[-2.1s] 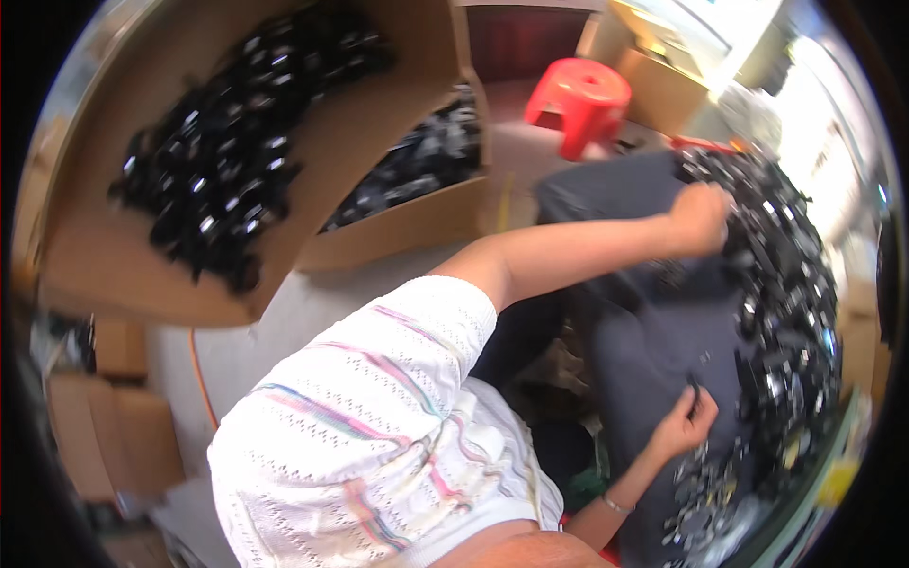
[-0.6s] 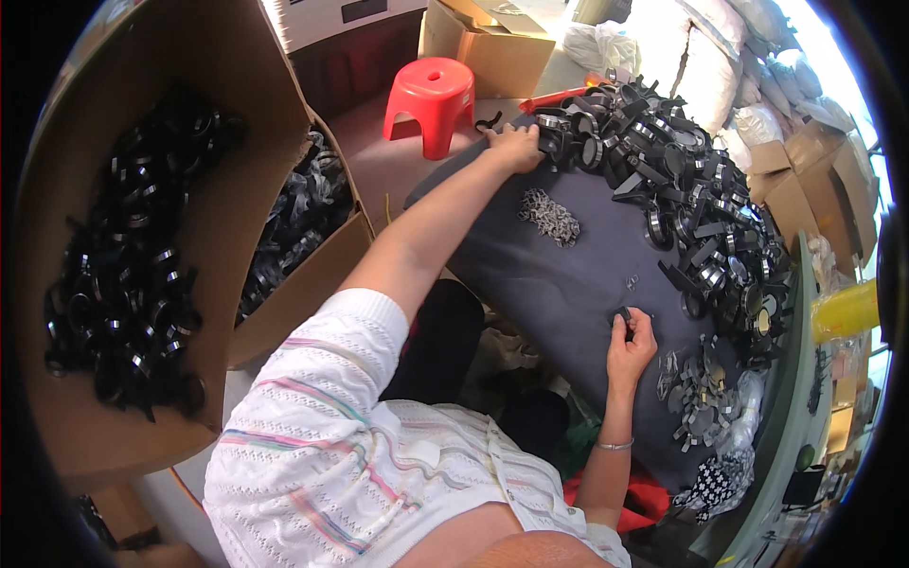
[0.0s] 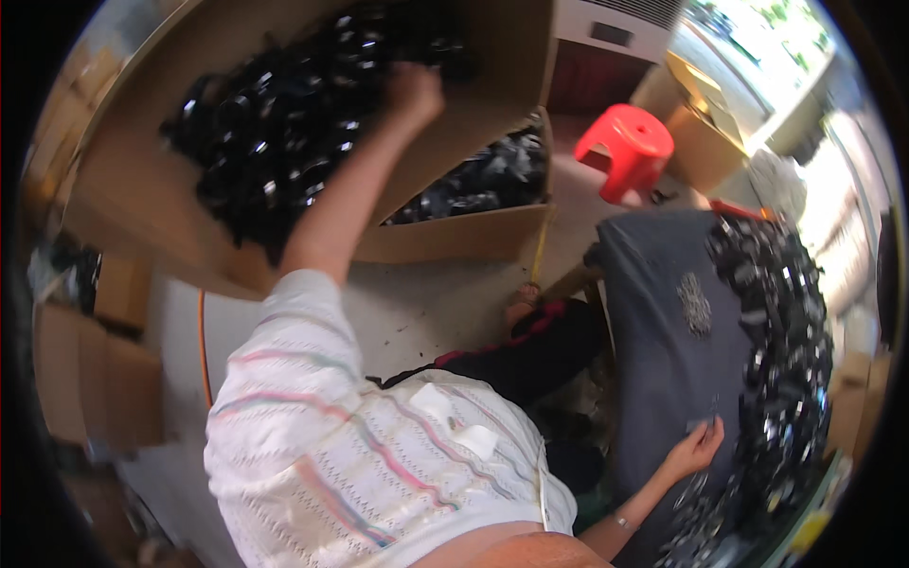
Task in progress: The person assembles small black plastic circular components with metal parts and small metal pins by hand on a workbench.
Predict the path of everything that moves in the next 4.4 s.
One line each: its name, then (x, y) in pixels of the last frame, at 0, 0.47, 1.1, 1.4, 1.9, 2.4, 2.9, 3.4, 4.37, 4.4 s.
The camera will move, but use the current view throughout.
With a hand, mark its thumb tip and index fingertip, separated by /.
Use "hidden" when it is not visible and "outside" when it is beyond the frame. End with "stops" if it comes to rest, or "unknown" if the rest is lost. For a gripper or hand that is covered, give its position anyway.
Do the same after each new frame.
small flat black strip tool: (700, 426) (691, 436) (685, 443) (682, 446) (676, 452) stops
black ring component with chrome rim and handle: hidden hidden (649, 286) (709, 372) (694, 369) (694, 371) stops
round metal lid plate with tab: hidden hidden hidden hidden hidden hidden hidden (727, 392) (698, 374) (697, 374)
left hand: (427, 85)/(419, 80) (338, 66)/(336, 60) (640, 281)/(636, 282) (677, 342)/(692, 317) (674, 384)/(694, 366) (675, 386)/(694, 366) (670, 390)/(693, 369) (672, 388)/(697, 350) (672, 392)/(698, 365) (672, 392)/(698, 366)
right hand: (704, 421)/(716, 413) (688, 436)/(696, 432) (680, 353)/(662, 339) (677, 388)/(681, 394) (725, 479)/(726, 481) (723, 463)/(726, 476) (734, 473)/(734, 479) (732, 411)/(735, 407) (692, 391)/(698, 388) (691, 391)/(698, 388)

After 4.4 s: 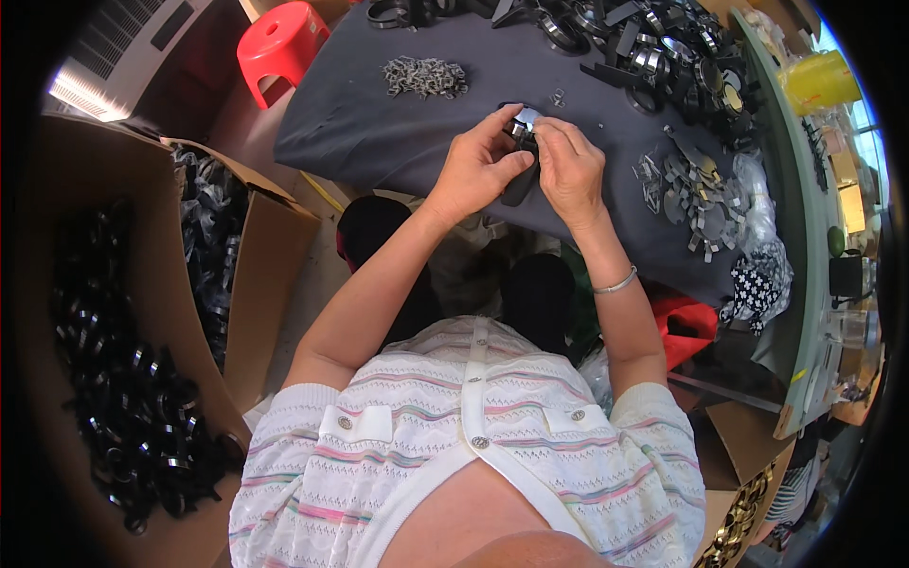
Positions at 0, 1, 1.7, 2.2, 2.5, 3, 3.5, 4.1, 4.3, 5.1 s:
tiny metal spring: hidden (557, 101) (568, 115) (577, 127) (542, 138) hidden hidden hidden hidden hidden
left hand: (526, 158)/(520, 109) (516, 138)/(522, 129) (518, 136)/(522, 128) (517, 133)/(524, 126) (518, 133)/(524, 126) (521, 139)/(527, 128) (512, 137)/(517, 129) stops
right hand: (542, 134)/(542, 127) (564, 87)/(566, 82) (581, 111)/(579, 104) (575, 117)/(576, 111) (551, 136)/(553, 134) (540, 138)/(548, 138) (621, 152)/(622, 151) (635, 163)/(637, 163) (634, 159)/(636, 160) (627, 151)/(629, 146)

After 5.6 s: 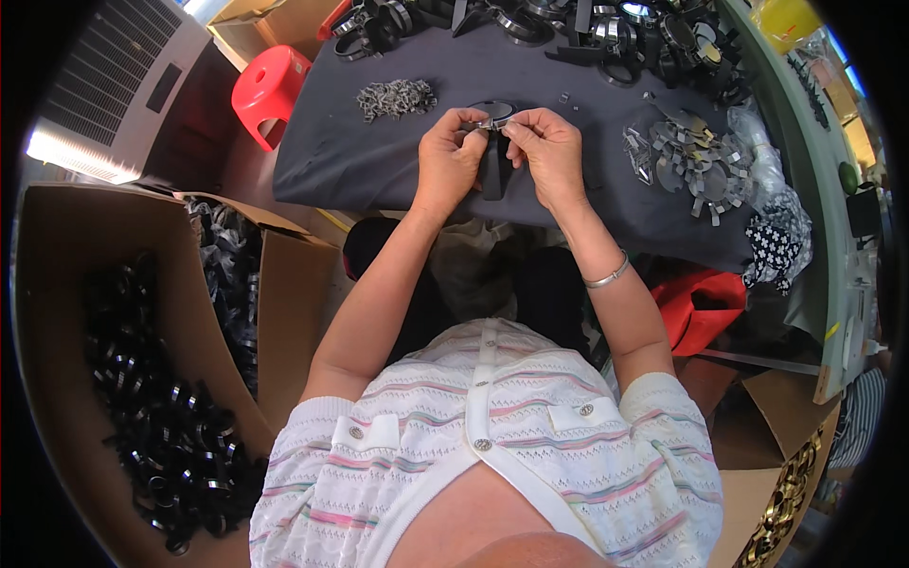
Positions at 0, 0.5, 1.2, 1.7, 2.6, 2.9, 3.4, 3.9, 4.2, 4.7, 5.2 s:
small flat black strip tool: (592, 175) (592, 175) (592, 175) (592, 175) (505, 134) (493, 137) (486, 120) (531, 129) (532, 134) (566, 120) (573, 104)
black ring component with chrome rim and handle: (490, 115) (491, 114) (489, 118) (498, 122) (491, 120) (486, 126) (488, 127) (458, 36) (433, 5) hidden hidden
round metal lid plate with tab: (491, 109) (492, 110) (490, 112) (499, 118) (487, 115) (485, 119) (472, 72) (460, 32) (434, 4) hidden hidden
left hand: (482, 129)/(486, 121) (482, 129)/(488, 122) (482, 132)/(486, 122) (477, 132)/(471, 123) (479, 132)/(473, 133) (474, 149)/(468, 143) (479, 146)/(465, 132) (432, 28)/(424, 21) outside (299, 83)/(291, 56) (177, 382)/(174, 381)
right hand: (507, 124)/(508, 124) (505, 125)/(505, 129) (497, 137)/(509, 127) (566, 149)/(571, 123) (502, 139)/(498, 126) (495, 144)/(496, 129) (487, 133)/(485, 116) (532, 134)/(544, 132) (533, 139)/(543, 136) (569, 124)/(570, 118) (568, 99)/(568, 88)

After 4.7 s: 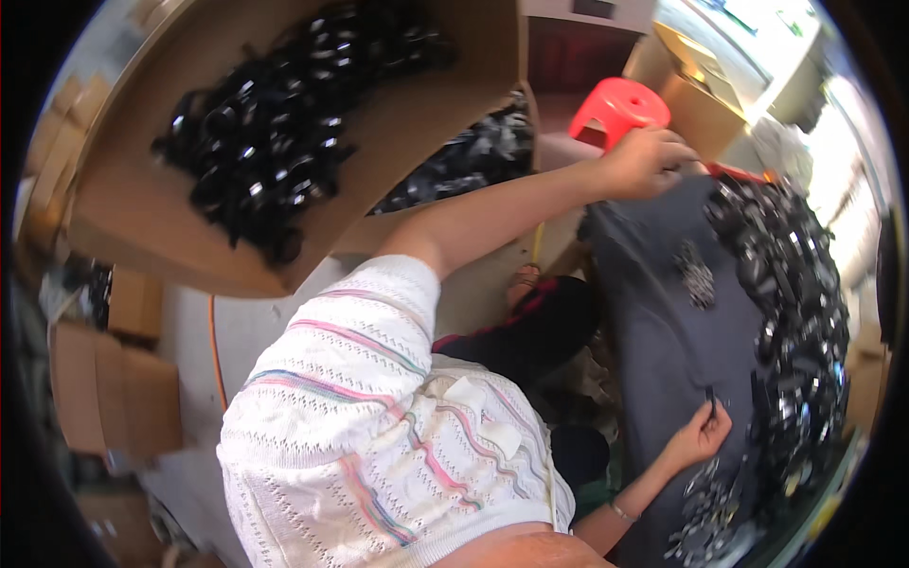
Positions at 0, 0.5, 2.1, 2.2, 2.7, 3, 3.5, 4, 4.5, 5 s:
small flat black strip tool: (712, 402) (725, 400) (700, 438) stops
round metal lid plate with tab: hidden hidden hidden hidden (759, 458) (739, 382) (703, 334) stops
left hand: (673, 174)/(693, 157) (319, 126)/(317, 122) (675, 346)/(696, 317) (675, 347)/(697, 318) (677, 357)/(697, 317) (676, 358)/(704, 309) (676, 359)/(703, 314) (676, 362)/(702, 327) (679, 352)/(693, 341) (681, 340)/(687, 336)
right hand: (708, 405)/(713, 403) (726, 393)/(734, 388) (743, 432)/(745, 429) (743, 438)/(748, 433) (766, 456)/(769, 454) (742, 388)/(749, 388) (700, 350)/(707, 350) (697, 352)/(702, 353) (693, 348)/(698, 351) (731, 377)/(732, 388)

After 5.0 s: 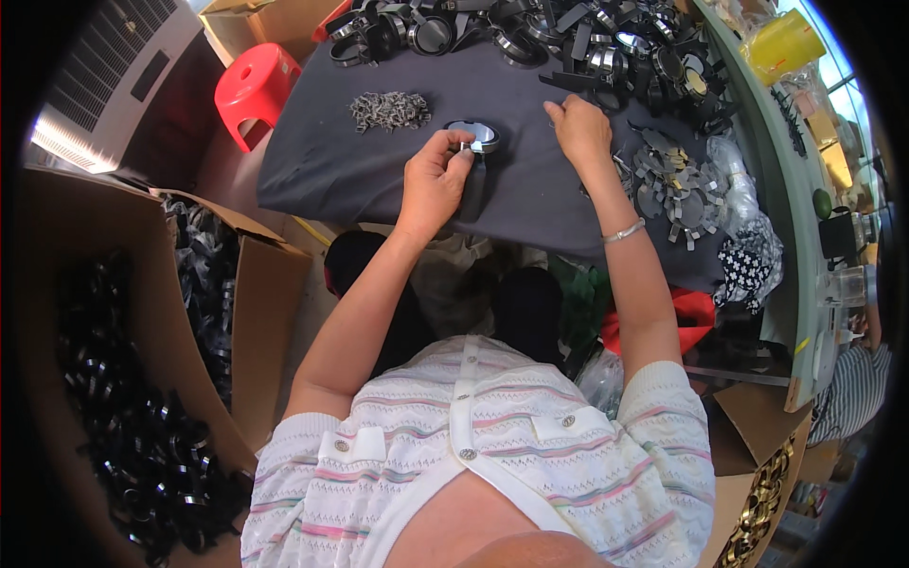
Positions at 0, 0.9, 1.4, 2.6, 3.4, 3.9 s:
left hand: (468, 154)/(470, 144) (467, 148)/(473, 138) (465, 159)/(467, 143) (449, 152)/(456, 139) (464, 154)/(469, 143) (465, 151)/(469, 141)
right hand: (553, 110)/(566, 115) (490, 149)/(496, 148) (478, 154)/(484, 151) (600, 150)/(604, 145) (487, 154)/(483, 153) (493, 149)/(486, 138)

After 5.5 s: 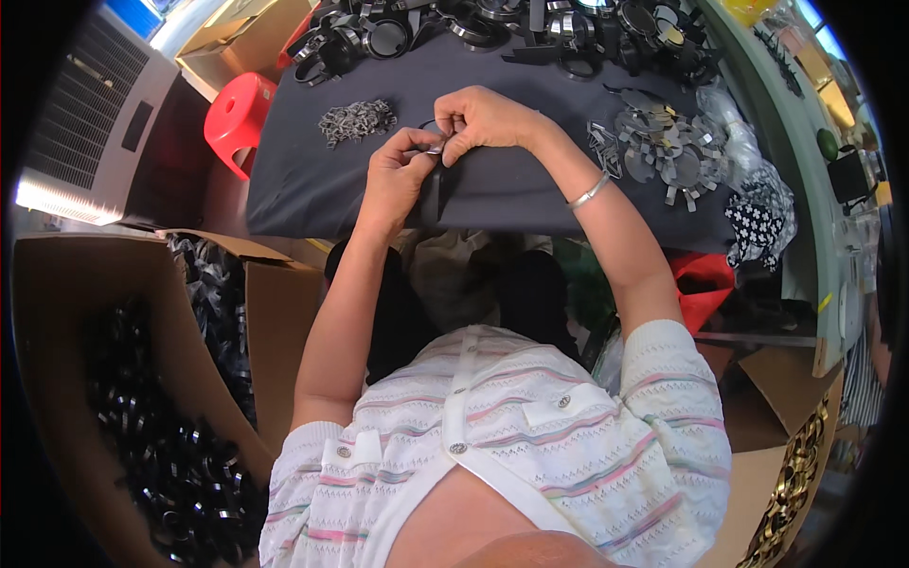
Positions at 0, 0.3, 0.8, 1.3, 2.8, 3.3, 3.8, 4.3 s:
small flat black strip tool: hidden (566, 159) (566, 154) (456, 149) (523, 145) (529, 146) (552, 114) (588, 111)
black ring component with chrome rim and handle: (442, 139) (445, 135) (452, 140) (441, 139) outside hidden hidden hidden
round metal lid plate with tab: hidden (446, 131) (454, 135) (438, 132) outside hidden hidden hidden
left hand: (435, 154)/(439, 140) (425, 154)/(415, 145) (435, 150)/(430, 148) (429, 149)/(425, 149) outside (354, 59)/(338, 38) (194, 416)/(188, 414) (191, 430)/(192, 428)
right hand: (449, 163)/(452, 136) (564, 153)/(571, 133) (560, 156)/(562, 139) (450, 158)/(448, 141) (521, 143)/(532, 141) (517, 145)/(525, 138) (546, 115)/(543, 103) (584, 106)/(584, 95)

